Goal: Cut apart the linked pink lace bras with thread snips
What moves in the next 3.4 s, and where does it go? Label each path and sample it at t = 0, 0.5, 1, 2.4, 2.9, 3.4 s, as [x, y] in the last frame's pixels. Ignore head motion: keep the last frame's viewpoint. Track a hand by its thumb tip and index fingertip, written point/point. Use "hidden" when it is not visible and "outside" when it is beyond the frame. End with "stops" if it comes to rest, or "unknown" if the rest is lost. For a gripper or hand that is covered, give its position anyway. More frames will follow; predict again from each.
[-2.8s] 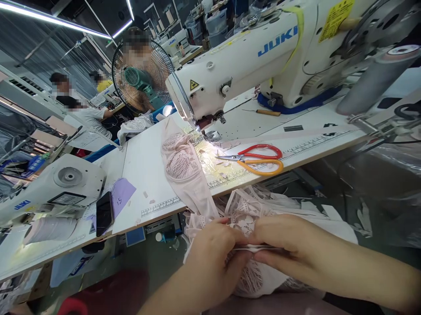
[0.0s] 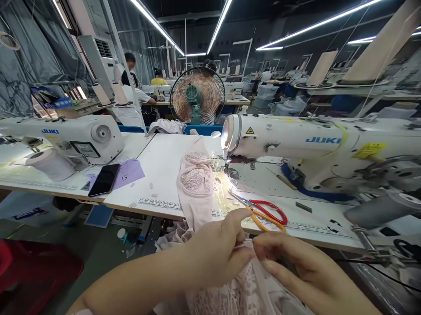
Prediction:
pink lace bra: [242, 287] [237, 285] [234, 286] [219, 273] [207, 288] [209, 278]
left hand: [246, 252]/[252, 214] [239, 246]/[237, 210] [240, 246]/[237, 213] [196, 215]/[189, 220] [167, 232]/[162, 233] [184, 225]/[176, 229]
right hand: [264, 263]/[258, 259] [242, 241]/[245, 249] [239, 235]/[245, 252] [235, 259]/[230, 240] unknown

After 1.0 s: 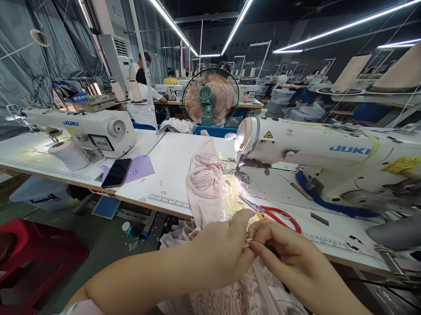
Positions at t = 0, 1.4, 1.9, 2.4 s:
pink lace bra: [247, 289] [231, 274] [219, 288] [218, 278]
left hand: [253, 249]/[251, 216] [210, 214]/[202, 218] [182, 227]/[174, 228] [194, 223]/[185, 226]
right hand: [254, 239]/[259, 256] [247, 262]/[243, 242] unknown

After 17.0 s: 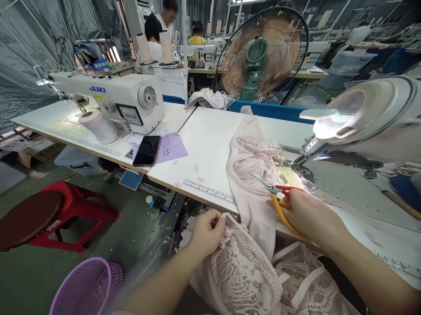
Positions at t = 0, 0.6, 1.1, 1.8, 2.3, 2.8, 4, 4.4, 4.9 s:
red and orange scissors: [280, 198] [287, 197] [299, 257] [292, 263] [291, 262] [293, 262] hidden outside outside
pink lace bra: [273, 278] [280, 291] [294, 311] [286, 308] [284, 306] [286, 306] [303, 304] outside outside
left hand: [229, 219]/[223, 226] [231, 223]/[225, 229] [258, 243]/[251, 249] [254, 247]/[246, 254] [260, 250]/[248, 256] [256, 246]/[247, 253] [240, 233]/[231, 242] [243, 231]/[236, 218] outside/[367, 314]
right hand: [272, 199]/[291, 207] [275, 200]/[296, 207] [289, 272]/[315, 267] [289, 278]/[309, 278] [283, 269]/[298, 275] [284, 285]/[300, 275] unknown

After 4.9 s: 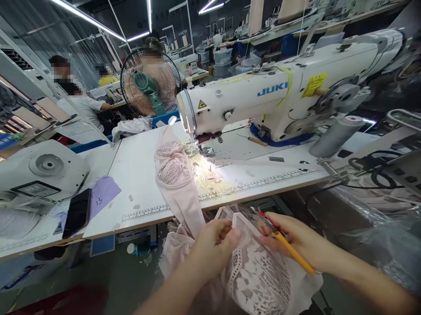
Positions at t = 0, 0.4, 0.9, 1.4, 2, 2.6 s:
red and orange scissors: [278, 234] [288, 236] [301, 238] [302, 244] stops
pink lace bra: [243, 270] [251, 271] [256, 273] [259, 269] stops
left hand: [245, 229]/[243, 240] [261, 225]/[253, 234] [255, 238]/[251, 245] [254, 238]/[247, 245] [259, 238]/[246, 245] [260, 239]/[252, 247]

